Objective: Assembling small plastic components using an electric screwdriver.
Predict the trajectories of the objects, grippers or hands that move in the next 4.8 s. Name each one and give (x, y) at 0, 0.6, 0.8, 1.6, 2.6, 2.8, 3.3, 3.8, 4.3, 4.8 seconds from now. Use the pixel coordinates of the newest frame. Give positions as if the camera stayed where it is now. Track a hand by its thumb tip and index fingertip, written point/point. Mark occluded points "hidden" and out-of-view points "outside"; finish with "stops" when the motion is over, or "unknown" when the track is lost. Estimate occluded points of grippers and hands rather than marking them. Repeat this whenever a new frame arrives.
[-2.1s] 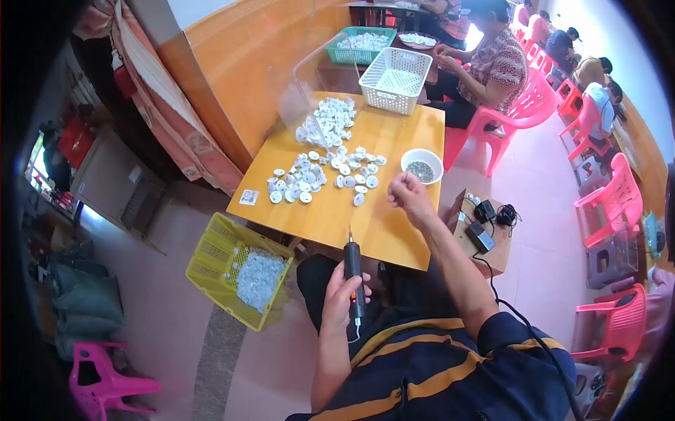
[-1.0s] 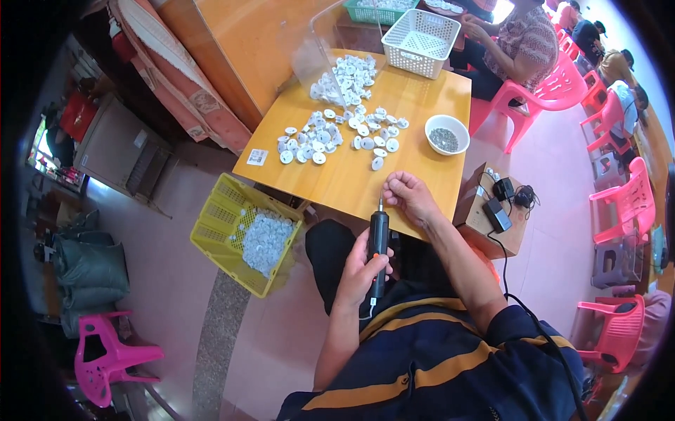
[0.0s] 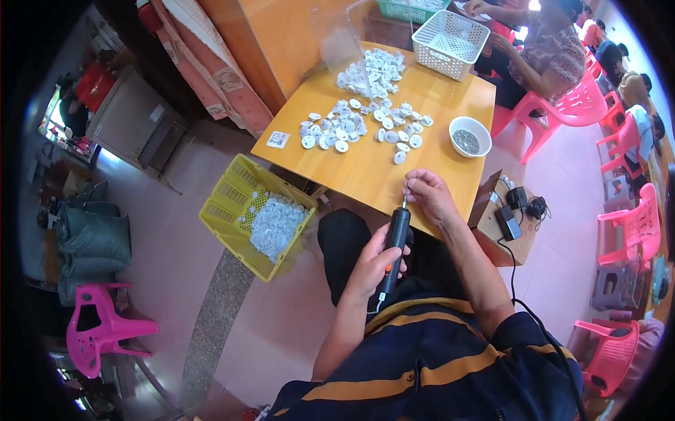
round white plastic component: (400, 158) (400, 158) (399, 157) (420, 168) (413, 180) stops
right hand: (411, 181)/(408, 176) (409, 167)/(403, 162) (404, 157)/(401, 146) (419, 166)/(416, 160) (411, 179)/(405, 178) (411, 180)/(405, 179) stops

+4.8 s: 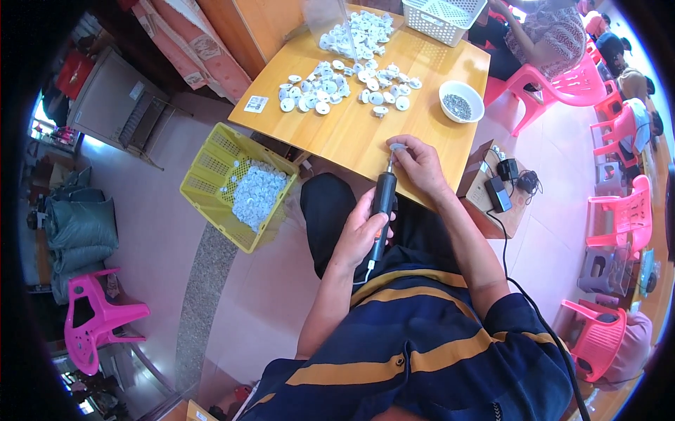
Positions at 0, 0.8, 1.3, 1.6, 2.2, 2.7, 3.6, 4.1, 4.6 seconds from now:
black electric screwdriver: (382, 213) (382, 215) (382, 215) (383, 213) (383, 213) (382, 213) (356, 202) (365, 206) (369, 207)
round white plastic component: (398, 146) (396, 149) (395, 148) (395, 149) (395, 148) (395, 149) (342, 108) (332, 101) (332, 101)
left hand: (385, 215)/(384, 189) (385, 215)/(388, 192) (384, 214)/(389, 192) (385, 213)/(388, 191) (384, 214)/(387, 189) (385, 213)/(387, 190) (351, 201)/(355, 180) (366, 204)/(370, 185) (372, 207)/(374, 185)
right hand: (395, 149)/(389, 145) (394, 149)/(388, 148) (393, 149)/(387, 148) (392, 149)/(387, 148) (392, 150)/(387, 148) (395, 152)/(387, 148) (352, 112)/(340, 96) (452, 92)/(452, 91) (452, 103)/(451, 103)

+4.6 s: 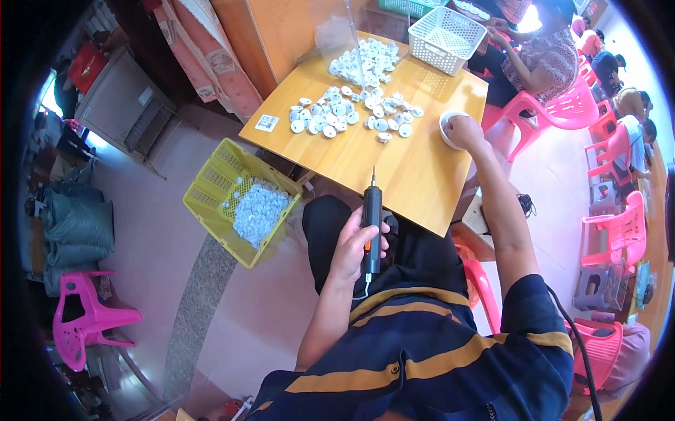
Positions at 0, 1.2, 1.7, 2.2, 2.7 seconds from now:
left hand: (375, 227)/(377, 206) (377, 228)/(379, 207) (384, 234)/(383, 207) (386, 236)/(381, 207) (377, 229)/(369, 202)
right hand: (451, 130)/(450, 130) (421, 124)/(418, 128) (391, 159)/(389, 156) (388, 165)/(387, 162) (394, 131)/(391, 134)

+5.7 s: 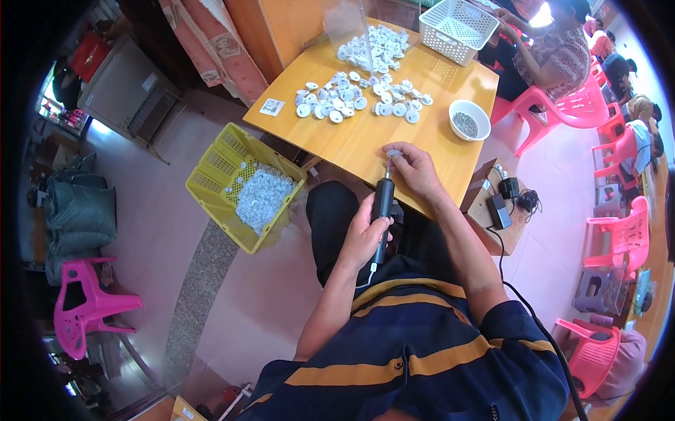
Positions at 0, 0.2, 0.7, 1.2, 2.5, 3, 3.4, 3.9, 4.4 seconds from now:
round white plastic component: (394, 154) (393, 154) (393, 156) (392, 155) (391, 155) (391, 155) (392, 148) (356, 119) (357, 119)
left hand: (387, 220)/(383, 194) (385, 220)/(382, 195) (385, 217)/(386, 197) (383, 215)/(385, 197) (383, 215)/(383, 194) (384, 214)/(385, 195) (378, 211)/(382, 192) stops
right hand: (391, 154)/(385, 151) (391, 155)/(385, 152) (391, 158)/(384, 155) (391, 157)/(384, 154) (400, 157)/(384, 152) (398, 155)/(384, 153) (395, 145)/(386, 145) (360, 123)/(358, 110) (455, 112)/(456, 110)

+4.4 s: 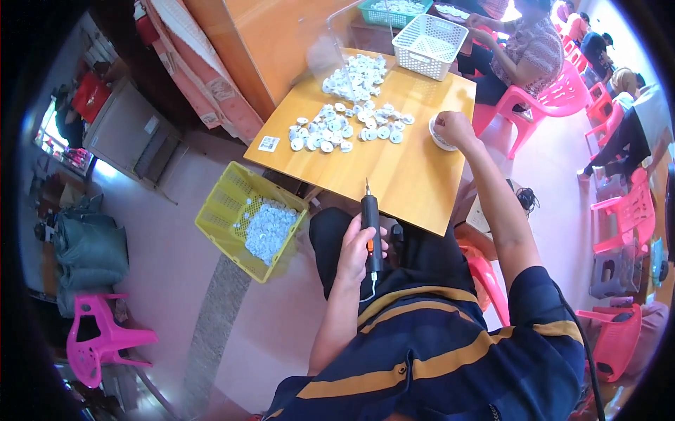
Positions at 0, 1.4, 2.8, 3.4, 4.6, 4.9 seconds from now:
round white plastic component: (397, 137) (397, 137) (397, 137) (401, 136) (386, 175) (385, 176)
left hand: (371, 229)/(372, 212) (388, 240)/(384, 214) (389, 245)/(385, 216) (380, 237)/(372, 210) stops
right hand: (437, 126)/(439, 124) (393, 164)/(394, 163) (394, 185)/(388, 180) (397, 138)/(400, 130) (388, 178)/(384, 173) (388, 178)/(384, 174)

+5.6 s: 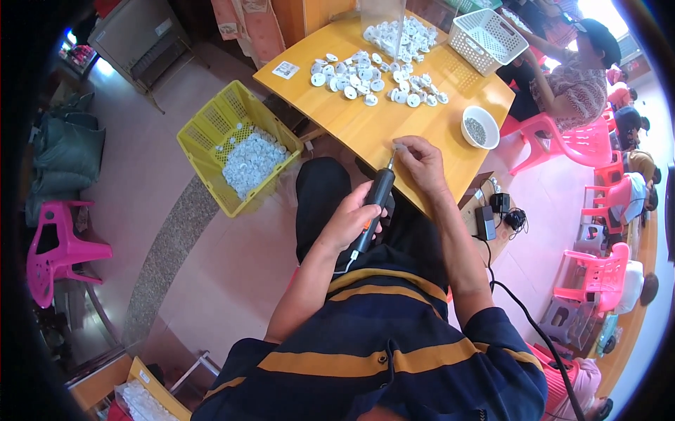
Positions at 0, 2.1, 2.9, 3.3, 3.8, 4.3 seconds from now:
black electric screwdriver: (372, 208) (369, 207) (360, 196) (352, 194) (347, 193) (345, 192)
round white plastic component: (400, 146) (397, 146) (395, 132) (352, 100) stops
handful of white plastic components: (405, 94) (405, 94) (405, 94) (405, 94) (405, 81) (420, 108)
left hand: (380, 210)/(386, 186) (377, 208)/(381, 183) (359, 192)/(369, 176) (352, 189)/(359, 173) (348, 189)/(354, 174) (346, 188)/(352, 171)
right hand: (399, 150)/(397, 143) (397, 152)/(393, 144) (394, 137)/(393, 128) (376, 104)/(379, 95) (387, 89)/(388, 74) (410, 114)/(414, 101)

